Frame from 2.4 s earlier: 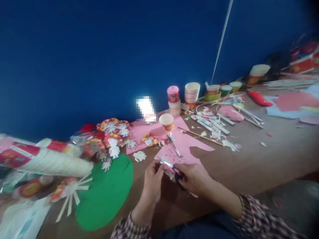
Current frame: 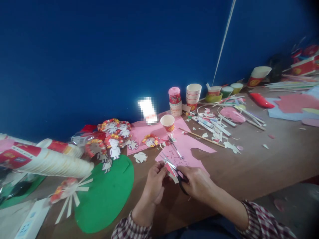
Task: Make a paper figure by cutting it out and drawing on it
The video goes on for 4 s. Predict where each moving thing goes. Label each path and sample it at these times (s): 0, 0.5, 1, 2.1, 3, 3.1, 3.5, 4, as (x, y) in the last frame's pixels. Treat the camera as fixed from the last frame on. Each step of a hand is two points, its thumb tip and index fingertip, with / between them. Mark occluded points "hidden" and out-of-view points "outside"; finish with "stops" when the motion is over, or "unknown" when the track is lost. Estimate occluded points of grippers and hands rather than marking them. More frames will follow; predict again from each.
black-handled scissors: (176, 171) (177, 172) (177, 171) (186, 162) (181, 161) stops
white paper figure cutout: (171, 174) (172, 173) (173, 174) (169, 171) (173, 180) stops
left hand: (171, 165)/(169, 164) (172, 165)/(168, 164) (171, 165)/(169, 164) (169, 165)/(166, 163) (172, 168)/(171, 169) (171, 168)/(170, 169) (174, 169)/(173, 171) (173, 169)/(172, 171)
right hand: (184, 180)/(176, 173) (185, 180)/(177, 174) (185, 180)/(177, 174) (180, 166)/(179, 160) (174, 169)/(176, 161) stops

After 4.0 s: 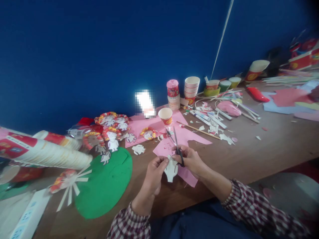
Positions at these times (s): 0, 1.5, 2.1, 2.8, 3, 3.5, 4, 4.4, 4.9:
black-handled scissors: (178, 149) (178, 148) (174, 165) stops
white paper figure cutout: (171, 169) (169, 169) (163, 163) (162, 164) (163, 164) (165, 165) stops
left hand: (170, 159)/(169, 161) (168, 159)/(167, 161) (162, 154)/(161, 156) (160, 152)/(160, 155) (162, 153)/(161, 156) (164, 154)/(164, 156) stops
right hand: (172, 157)/(172, 150) (172, 157)/(172, 149) (169, 168)/(169, 171) (168, 169)/(167, 172) (167, 169)/(170, 172) stops

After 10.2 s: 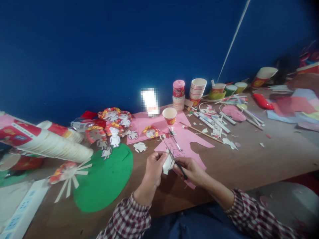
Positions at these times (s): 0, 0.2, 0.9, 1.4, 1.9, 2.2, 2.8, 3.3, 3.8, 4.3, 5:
black-handled scissors: (176, 162) (177, 162) (177, 163) (177, 163) (177, 163) (177, 163) (177, 163) (177, 164) (181, 155) (198, 135) (196, 129)
white paper figure cutout: (168, 164) (166, 163) (166, 166) (165, 166) (165, 166) (165, 166) (165, 166) (164, 166) (159, 161) (145, 149) (143, 143)
left hand: (169, 153)/(168, 156) (168, 153)/(167, 157) (169, 155)/(167, 158) (169, 156)/(167, 157) (169, 155)/(167, 157) (169, 156)/(167, 157) (169, 156)/(167, 157) (169, 155)/(166, 157) (162, 152)/(161, 153) (148, 153)/(146, 143) (143, 146)/(139, 139)
right hand: (172, 167)/(177, 171) (172, 166)/(176, 170) (173, 167)/(176, 172) (172, 168)/(175, 172) (173, 168)/(176, 172) (173, 167)/(176, 172) (173, 167)/(177, 172) (173, 169)/(176, 173) (177, 160)/(174, 156) (201, 143)/(199, 133) (199, 132)/(197, 126)

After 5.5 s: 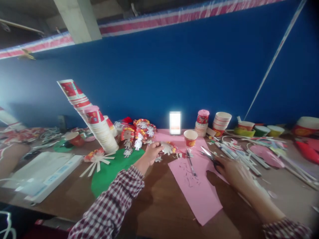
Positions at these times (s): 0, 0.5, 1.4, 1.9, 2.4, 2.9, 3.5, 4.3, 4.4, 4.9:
white paper figure cutout: (167, 149) (170, 151) (180, 161) (169, 151) (181, 169) (181, 169) (182, 176) stops
white and black pen: (191, 163) (191, 163) (191, 163) (191, 163) (192, 165) (194, 170) (199, 158) (229, 149) (228, 150) hidden
left hand: (168, 146)/(164, 147) (170, 148)/(165, 147) (180, 159)/(177, 156) (168, 149)/(165, 147) (180, 165)/(180, 158) (183, 169)/(183, 160) (186, 172)/(186, 170) (179, 161)/(179, 165) (180, 163)/(180, 166) (186, 173)/(183, 170)
right hand: (219, 164)/(213, 157) (216, 166)/(210, 157) (181, 157)/(180, 153) (191, 154)/(189, 153) (194, 164)/(191, 166) (194, 162)/(192, 165) (196, 155)/(192, 156) (225, 147)/(221, 141) (224, 148)/(220, 142) (221, 154)/(214, 146)

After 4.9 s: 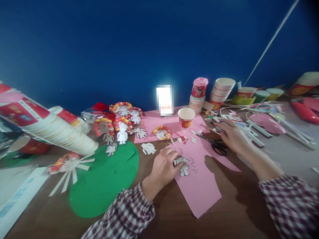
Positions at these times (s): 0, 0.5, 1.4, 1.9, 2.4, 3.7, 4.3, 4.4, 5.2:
left hand: (186, 163)/(183, 159) (188, 169)/(186, 159) (184, 161)/(182, 157) (183, 159)/(183, 157) (185, 159)/(183, 156) (183, 158)/(184, 154) (180, 158)/(180, 154) stops
right hand: (222, 131)/(213, 123) (216, 135)/(208, 128) (254, 126)/(249, 123) (253, 125)/(245, 122) (270, 123)/(256, 121) (250, 133)/(248, 128) (232, 138)/(225, 133) (227, 140)/(220, 136) (246, 131)/(241, 128)

